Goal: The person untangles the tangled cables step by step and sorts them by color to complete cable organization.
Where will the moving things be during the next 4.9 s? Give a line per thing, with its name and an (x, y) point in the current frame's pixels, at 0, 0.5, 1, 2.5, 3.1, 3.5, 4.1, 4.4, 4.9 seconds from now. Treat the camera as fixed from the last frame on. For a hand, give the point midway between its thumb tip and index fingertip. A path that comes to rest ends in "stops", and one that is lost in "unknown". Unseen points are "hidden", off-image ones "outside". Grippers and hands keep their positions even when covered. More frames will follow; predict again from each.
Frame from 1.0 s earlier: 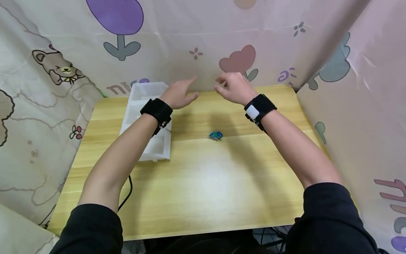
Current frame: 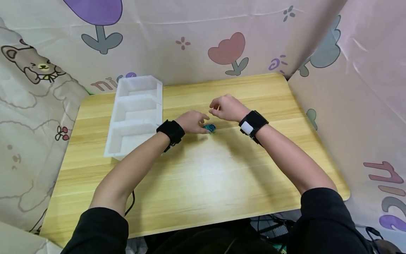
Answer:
tangled bundle of colored wires: (209, 128) (208, 131) (196, 109) (158, 91) (151, 97) (141, 106) (127, 116) (125, 115) (136, 117)
thin green wire: hidden hidden hidden (206, 87) (185, 90) (157, 85) (139, 80) hidden hidden
left hand: (211, 126) (211, 132) (205, 111) (165, 82) (164, 95) (153, 106) (140, 117) (138, 117) (150, 115)
right hand: (213, 110) (214, 121) (206, 111) (220, 85) (198, 85) (170, 79) (149, 76) (145, 82) (142, 81)

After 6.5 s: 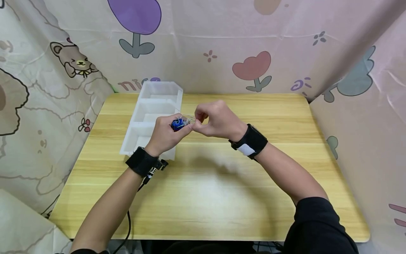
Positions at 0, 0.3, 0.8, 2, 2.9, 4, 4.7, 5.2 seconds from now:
tangled bundle of colored wires: (180, 123) (180, 119) (175, 118) (164, 111) (130, 109) (106, 120) (117, 124) (135, 126)
thin white wire: (190, 120) (191, 117) (187, 121) (180, 125) (196, 99) (143, 128) (152, 144) (152, 144)
thin white wire: hidden hidden hidden hidden (155, 121) (134, 130) (146, 128) (155, 127)
left hand: (192, 126) (195, 117) (188, 117) (173, 110) (141, 107) (119, 117) (130, 119) (135, 116)
right hand: (199, 121) (199, 118) (197, 126) (196, 136) (221, 115) (166, 131) (157, 135) (165, 111)

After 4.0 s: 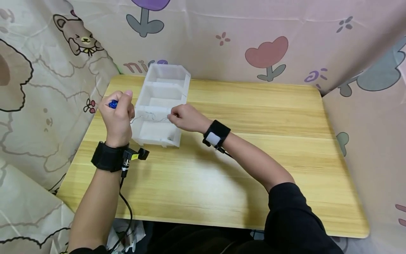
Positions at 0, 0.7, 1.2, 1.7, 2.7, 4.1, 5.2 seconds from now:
tangled bundle of colored wires: (113, 104) (124, 109) (143, 112) (163, 110) (125, 106) (145, 117) (164, 114)
thin white wire: (155, 116) (169, 135) stops
thin white wire: (142, 116) (155, 115) (164, 114) (174, 112) hidden (166, 126) hidden
left hand: (127, 102) (138, 105) (144, 101) (166, 99) (142, 104) (148, 106) (164, 103)
right hand: (174, 119) (164, 123) (175, 98) (173, 113) unknown

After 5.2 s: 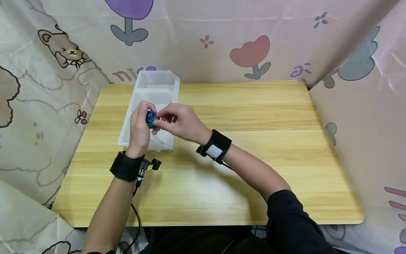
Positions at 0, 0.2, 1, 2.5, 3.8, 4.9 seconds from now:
tangled bundle of colored wires: (151, 119) (157, 120) hidden (106, 113) (131, 124) (141, 122)
thin green wire: hidden hidden (164, 121) (204, 98) (141, 90) (149, 105)
right hand: (157, 121) (161, 122) (190, 126) (217, 102) (145, 98) (152, 112)

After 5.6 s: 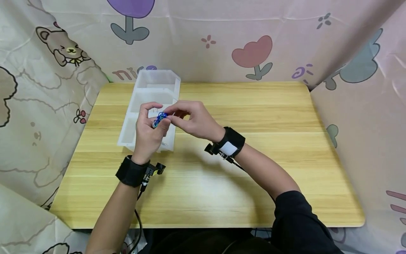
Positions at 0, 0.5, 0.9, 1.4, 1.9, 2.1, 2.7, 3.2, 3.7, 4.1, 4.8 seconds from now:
tangled bundle of colored wires: (160, 119) (169, 122) (169, 122) (168, 120) (164, 119) (175, 120) (172, 119) (142, 117) (144, 123) stops
thin dark blue wire: hidden hidden (180, 118) (177, 118) (182, 119) (186, 116) (184, 120) (221, 102) (187, 72) (164, 72) (153, 78)
left hand: (167, 112) (182, 116) (170, 113) (176, 115) (160, 116) (173, 116) (179, 115) (145, 115) (151, 120) stops
right hand: (168, 116) (180, 118) (191, 119) (182, 121) (202, 121) (200, 109) (198, 125) (244, 104) (197, 82) (179, 76) (166, 82)

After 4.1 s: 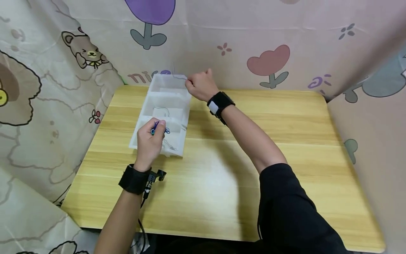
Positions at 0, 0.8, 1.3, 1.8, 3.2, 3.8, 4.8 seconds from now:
tangled bundle of colored wires: (157, 129) (156, 128) (156, 129) (163, 129) (186, 129) (153, 129) (151, 131)
thin dark blue wire: (179, 78) (168, 82) (175, 92) (192, 93) stops
left hand: (165, 127) (164, 128) (165, 127) (172, 125) (195, 124) (163, 127) (161, 129)
right hand: (193, 82) (180, 87) (182, 71) (194, 71) (197, 125) (210, 119) (171, 134)

